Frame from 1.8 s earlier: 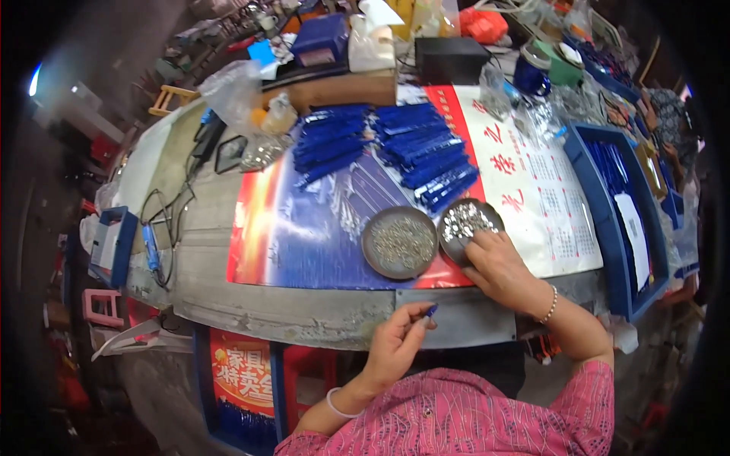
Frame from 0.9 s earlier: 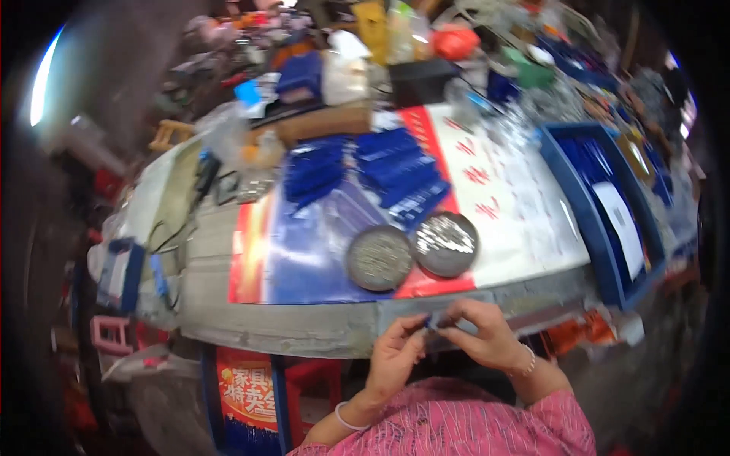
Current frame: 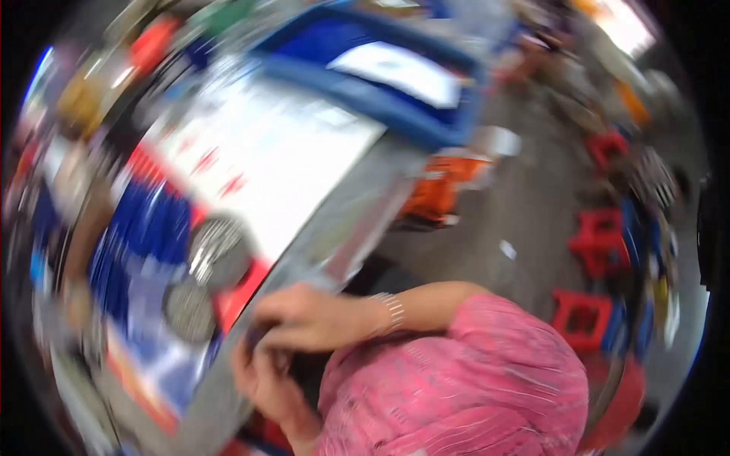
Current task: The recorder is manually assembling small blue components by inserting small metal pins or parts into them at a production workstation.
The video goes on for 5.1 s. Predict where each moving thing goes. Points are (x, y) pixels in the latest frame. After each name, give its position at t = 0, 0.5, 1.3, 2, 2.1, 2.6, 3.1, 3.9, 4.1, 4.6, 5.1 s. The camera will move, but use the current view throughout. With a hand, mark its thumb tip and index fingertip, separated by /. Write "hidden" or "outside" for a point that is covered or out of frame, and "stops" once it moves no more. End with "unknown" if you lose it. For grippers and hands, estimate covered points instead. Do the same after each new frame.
blue plastic stick: (269, 329) (267, 331) (270, 342) (282, 340) (285, 343) (266, 351) (305, 336) (308, 353) (290, 345) (263, 316) (268, 330)
left hand: (260, 344)/(248, 326) (278, 346)/(267, 327) (283, 356)/(261, 348) (295, 356)/(277, 345) (294, 357)/(277, 348) (269, 351)/(251, 344) (264, 432)/(262, 425) outside (257, 403)/(225, 389) (275, 338)/(252, 313) (281, 352)/(257, 331)
right hand: (269, 343)/(263, 330) (275, 341)/(272, 333) (275, 344)/(277, 333) (274, 357)/(284, 342) (277, 364)/(288, 347) (273, 307)/(246, 268) (286, 310)/(301, 306) (291, 334)/(303, 326) (278, 325)/(291, 318) (256, 321)/(271, 313) (251, 302)/(278, 303)

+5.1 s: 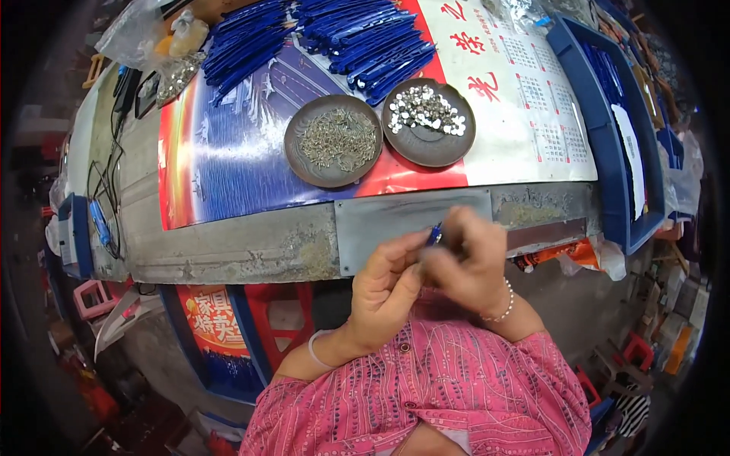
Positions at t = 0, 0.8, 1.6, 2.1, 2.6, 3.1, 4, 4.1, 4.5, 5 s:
blue plastic stick: (435, 237) (433, 226) (383, 218) (430, 204) (432, 235) (422, 246) (413, 256) (411, 258) (416, 254) (417, 253)
left hand: (425, 267)/(421, 227) (410, 241)/(431, 218) (380, 234)/(411, 211) (406, 221)/(429, 200) (417, 266)/(423, 224) (413, 274)/(412, 244) (402, 280)/(397, 257) (401, 282)/(396, 258) (406, 275)/(403, 254) (406, 279)/(404, 250)
right hand: (452, 200)/(463, 223) (411, 323)/(420, 309) (401, 306)/(403, 294) (421, 319)/(427, 305) (424, 243)/(439, 235) (411, 247)/(429, 246) (416, 262)/(422, 250) (413, 265)/(419, 248) (417, 257)/(425, 250) (409, 254)/(424, 253)

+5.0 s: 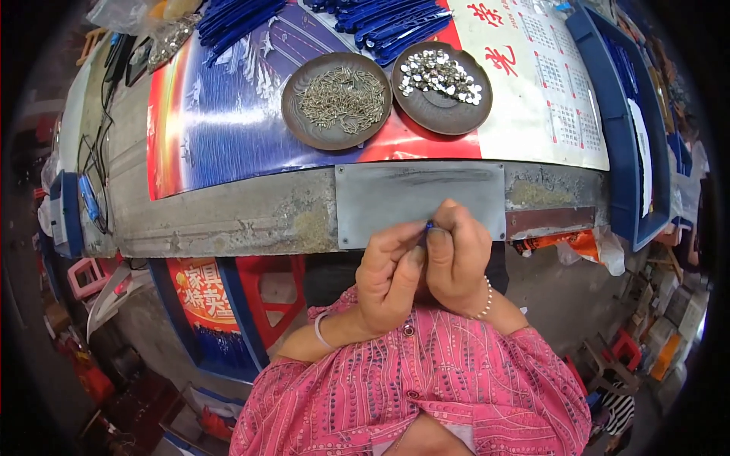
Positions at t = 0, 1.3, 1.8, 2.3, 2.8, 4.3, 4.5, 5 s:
blue plastic stick: (428, 229) (210, 286) (209, 338) hidden hidden hidden hidden hidden
blue plastic stick: hidden hidden hidden hidden hidden (327, 250) (338, 248) (343, 232)
left hand: (413, 257)/(413, 224) (217, 296)/(211, 287) (211, 339)/(208, 336) (186, 271)/(182, 256) (265, 27)/(263, 19) (325, 267)/(329, 255) (333, 264)/(337, 249) (337, 251)/(342, 237)
right hand: (420, 230)/(435, 230) (401, 190)/(378, 182) (341, 263)/(348, 261) (383, 261)/(376, 257) (475, 225)/(475, 221) (353, 91)/(356, 82) (353, 84)/(362, 78) (348, 64)/(349, 64)

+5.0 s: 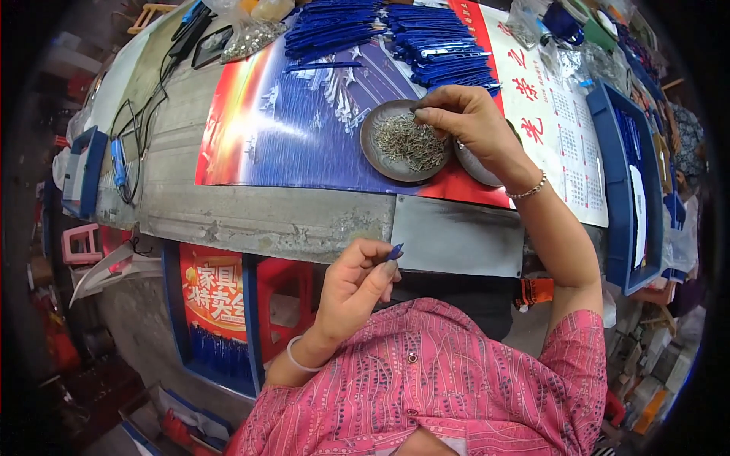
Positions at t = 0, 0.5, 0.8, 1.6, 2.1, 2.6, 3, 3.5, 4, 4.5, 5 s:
blue plastic stick: (395, 253) (424, 260) (435, 259) (380, 260) (380, 259) (380, 258) (379, 257) (381, 263) (435, 257) (432, 259) (439, 240)
left hand: (388, 268)/(391, 257) (409, 266)/(413, 255) (422, 265)/(426, 257) (407, 270)/(417, 257) (411, 272)/(417, 257) (404, 270)/(412, 254) (404, 271)/(413, 254) (407, 279)/(416, 265) (414, 264)/(430, 246) (421, 264)/(432, 250) (432, 254)/(437, 233)
right hand: (420, 113)/(418, 113) (449, 201)/(449, 201) (458, 211)/(467, 206) (444, 244)/(450, 240) (440, 258)/(449, 252) (441, 247)/(450, 243) (439, 255)/(451, 249) (444, 283)/(449, 268) (494, 226)/(500, 204) (514, 190)/(517, 173) (474, 259)/(476, 252)

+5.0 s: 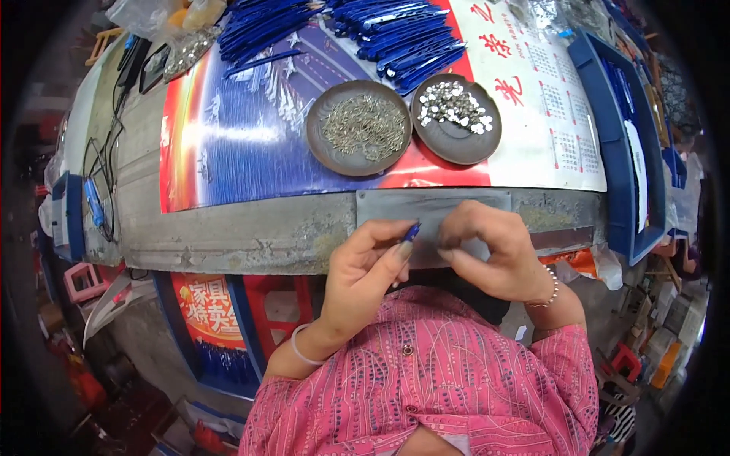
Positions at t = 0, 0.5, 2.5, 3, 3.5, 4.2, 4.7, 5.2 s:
blue plastic stick: (411, 234) (429, 235) (423, 249) (434, 261) (429, 246) (435, 197) (418, 203) (452, 217)
left hand: (404, 250)/(407, 226) (417, 250)/(425, 224) (416, 268)/(416, 254) (420, 279)/(419, 262) (414, 258)/(421, 237) (457, 213)/(475, 204) (433, 213)/(457, 204) (422, 224)/(432, 205)
right hand: (452, 251)/(452, 244) (436, 251)/(447, 240) (439, 216)/(483, 153) (435, 252)/(493, 185) (531, 224)/(555, 193) (541, 231)/(540, 222) (534, 226)/(536, 218) (480, 253)/(480, 236)

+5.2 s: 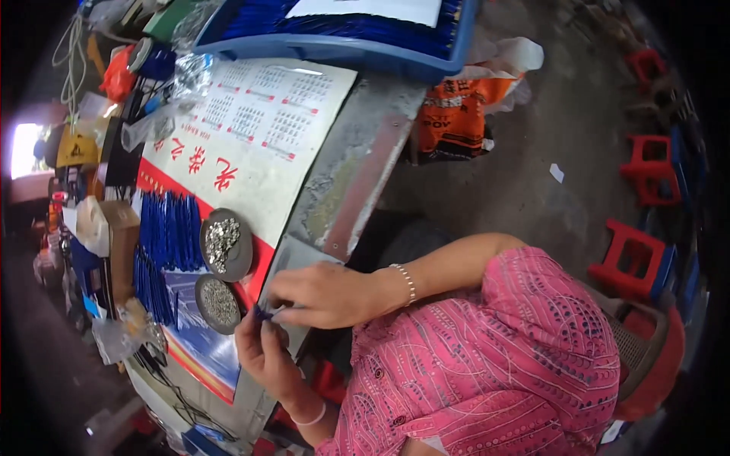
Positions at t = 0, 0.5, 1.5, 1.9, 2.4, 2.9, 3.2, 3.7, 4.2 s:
blue plastic stick: (261, 313) (274, 334) (295, 326) (297, 321) (296, 325) (291, 327) (274, 359) (287, 360) (363, 435)
left hand: (268, 324)/(260, 311) (288, 347)/(272, 332) (307, 339)/(290, 335) (309, 337)/(294, 332) (309, 336)/(293, 329) (304, 340)/(280, 333) (294, 364)/(273, 362) (302, 375)/(287, 372) (364, 435)/(361, 434)
right hand: (285, 317)/(284, 302) (282, 347)/(288, 322) (300, 329)/(296, 320) (302, 320)/(301, 317) (297, 327)/(291, 322) (285, 328)/(289, 308) (273, 332)/(278, 330) (284, 354)/(291, 347) (291, 394)/(298, 375)

